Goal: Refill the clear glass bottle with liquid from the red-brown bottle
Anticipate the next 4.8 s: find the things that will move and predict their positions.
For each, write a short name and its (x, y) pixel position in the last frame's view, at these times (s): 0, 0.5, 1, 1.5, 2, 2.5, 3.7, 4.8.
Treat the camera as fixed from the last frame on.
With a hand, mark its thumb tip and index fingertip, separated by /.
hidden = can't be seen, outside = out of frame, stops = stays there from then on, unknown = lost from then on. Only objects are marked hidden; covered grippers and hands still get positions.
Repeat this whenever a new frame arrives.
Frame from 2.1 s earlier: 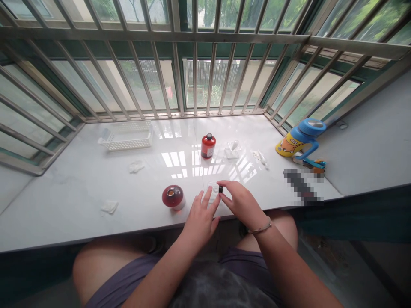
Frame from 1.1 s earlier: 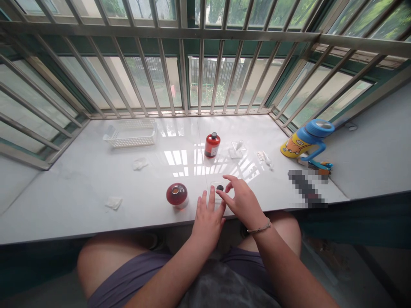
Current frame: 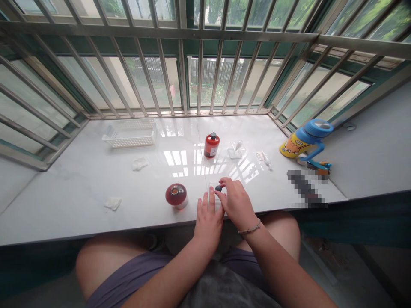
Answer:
clear square glass bottle: (218, 199) (230, 189) (244, 178) (247, 174) stops
black screw cap: (218, 188) (218, 188) (250, 170) stops
red-brown bottle: (177, 196) (177, 196) (177, 196) (177, 196) (177, 196) (193, 197) (201, 200) (200, 201)
white pump dispenser head: (265, 159) (265, 159) (265, 159) (268, 159) (274, 156) (224, 193) (198, 194) (198, 194)
left hand: (220, 214)/(223, 195) (220, 210)/(219, 192) (201, 243)/(211, 238) (167, 247)/(170, 246) (173, 215)/(162, 198) (200, 203)/(192, 185) (208, 206)/(199, 186) (208, 205)/(199, 186)
right hand: (218, 191)/(218, 184) (217, 189)/(220, 192) (247, 171)/(250, 168) (266, 160)/(269, 158) (270, 158)/(275, 154) (223, 198)/(232, 181) (208, 207)/(211, 185) (203, 206)/(210, 187)

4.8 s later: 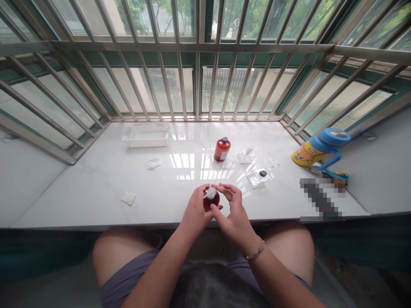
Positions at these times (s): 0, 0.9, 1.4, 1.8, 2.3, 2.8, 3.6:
clear square glass bottle: (258, 179) (258, 179) (258, 178) (272, 173) (275, 171) stops
black screw cap: (263, 173) (263, 173) (263, 173) (278, 168) (281, 166) stops
red-brown bottle: (211, 201) (215, 198) (218, 191) (240, 163) (221, 150) stops
red-brown bottle with black cap: (222, 150) (222, 150) (222, 150) (222, 150) (222, 150) (222, 148) (176, 180)
white pump dispenser head: (211, 192) (212, 193) (220, 183) (244, 154) (224, 139) stops
clear glass bottle with pump: (245, 157) (245, 157) (245, 157) hidden hidden hidden (223, 182)
left hand: (219, 206)/(211, 187) (215, 203)/(209, 187) (228, 199)/(220, 178) (251, 171)/(242, 154) (232, 154)/(225, 146) (228, 152)/(220, 140) (185, 183)/(172, 171)
right hand: (215, 206)/(222, 188) (210, 196)/(217, 197) (255, 179)/(261, 169) (271, 172)/(276, 165) (273, 163)/(273, 159) (249, 149)/(248, 145) (228, 177)/(225, 172)

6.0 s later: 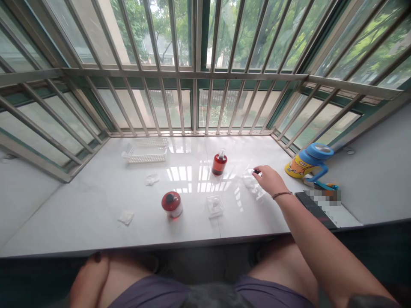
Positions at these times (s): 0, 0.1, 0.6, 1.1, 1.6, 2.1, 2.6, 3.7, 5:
clear square glass bottle: (251, 180) (244, 174) (237, 172) stops
black screw cap: (256, 171) (249, 167) (240, 164) stops
red-brown bottle: (219, 164) (219, 164) (219, 164) (219, 164) (219, 164) (219, 164) (219, 164) (230, 205) (232, 207)
white pump dispenser head: (222, 155) (222, 155) (222, 155) (222, 155) (222, 155) (222, 155) (222, 155) (234, 197) (235, 200)
clear glass bottle with pump: (215, 206) (215, 206) (215, 206) (211, 221) (210, 216) (221, 210) (258, 189) (262, 188) (262, 188)
left hand: (107, 250)/(102, 257) (106, 251)/(101, 258) (109, 251)/(105, 256) (137, 261)/(133, 262) (214, 231)/(211, 208) (212, 229)/(206, 208) (221, 182)/(212, 171) (238, 210)/(230, 195) (237, 212)/(230, 196)
right hand: (254, 173)/(254, 171) (248, 170)/(248, 168) (226, 193)/(219, 186) (209, 220)/(212, 215) (210, 219)/(215, 214) (223, 205)/(227, 199) (261, 183)/(262, 179) (230, 203)/(238, 195) (230, 213)/(239, 186)

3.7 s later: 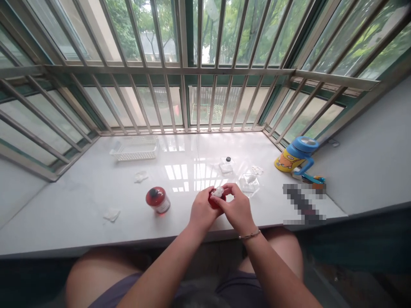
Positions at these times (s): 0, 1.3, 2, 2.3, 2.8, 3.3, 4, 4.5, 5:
clear square glass bottle: (226, 167) (226, 167) (226, 167) (226, 167) (226, 167) (226, 167) (225, 166) (213, 175) (206, 250)
black screw cap: (228, 159) (228, 159) (228, 159) (228, 159) (228, 159) (228, 159) (227, 159) (222, 166) hidden
white pump dispenser head: (219, 192) (218, 193) (218, 193) (218, 194) (236, 186) (232, 203) stops
left hand: (223, 204)/(216, 189) (223, 206)/(216, 190) (224, 206)/(215, 189) (223, 206)/(215, 189) (227, 209)/(215, 190) (227, 212)/(212, 186) (227, 218)/(209, 187) (222, 201)/(200, 168) (210, 282)/(214, 235)
right hand: (214, 196)/(222, 189) (213, 206)/(223, 180) (214, 206)/(229, 182) (214, 203)/(228, 184) (235, 190)/(249, 176) (238, 208)/(228, 197) (226, 159)/(227, 158) (211, 168)/(222, 170) (214, 250)/(208, 247)

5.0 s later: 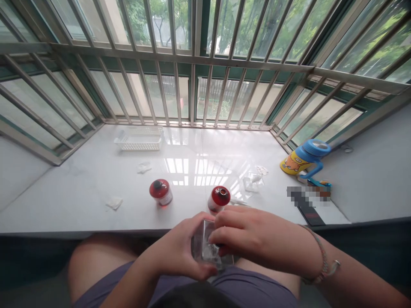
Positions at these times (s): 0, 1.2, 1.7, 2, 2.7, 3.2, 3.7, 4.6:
clear square glass bottle: (210, 246) (214, 258) (213, 265) (211, 259) (221, 225) stops
black screw cap: hidden (219, 248) (221, 254) (221, 227) (221, 192) (219, 193) stops
left hand: (214, 278)/(219, 231) (212, 299)/(221, 248) outside/(227, 260) (209, 301)/(220, 246) (223, 243)/(229, 208) (223, 243)/(229, 205) (222, 241)/(229, 211) (222, 240)/(228, 211)
right hand: (221, 247)/(215, 244) (232, 254)/(217, 268) (215, 284)/(214, 246) (229, 254)/(213, 254) (226, 194)/(220, 197) (222, 195)/(222, 200) (223, 198)/(217, 184) (226, 195)/(226, 200)

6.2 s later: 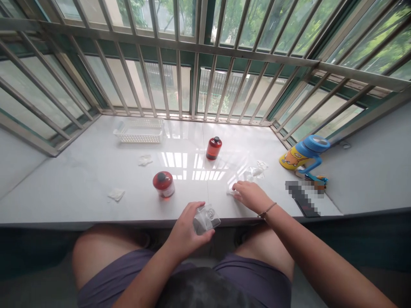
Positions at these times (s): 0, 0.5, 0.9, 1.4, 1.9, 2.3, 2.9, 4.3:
clear square glass bottle: (205, 220) (207, 219) (210, 221) (209, 219) (207, 218) (206, 218) (210, 218) (232, 159)
red-brown bottle with black cap: (164, 184) (164, 184) (164, 184) (164, 184) (164, 184) (164, 184) (164, 184) (187, 195)
white pump dispenser head: (234, 193) (237, 194) (227, 203) (219, 207) (216, 206) (216, 207) (220, 209) (236, 151)
left hand: (209, 230)/(206, 205) (210, 228)/(206, 204) (215, 232)/(211, 206) (215, 230)/(210, 205) (212, 228)/(208, 203) (211, 228)/(206, 204) (209, 225)/(209, 201) (195, 202)/(187, 183)
right hand: (236, 195)/(236, 193) (237, 195)/(236, 190) (227, 206)/(227, 199) (216, 220)/(228, 203) (216, 222)/(227, 198) (216, 220)/(229, 199) (214, 218)/(231, 208) (192, 200)/(195, 184)

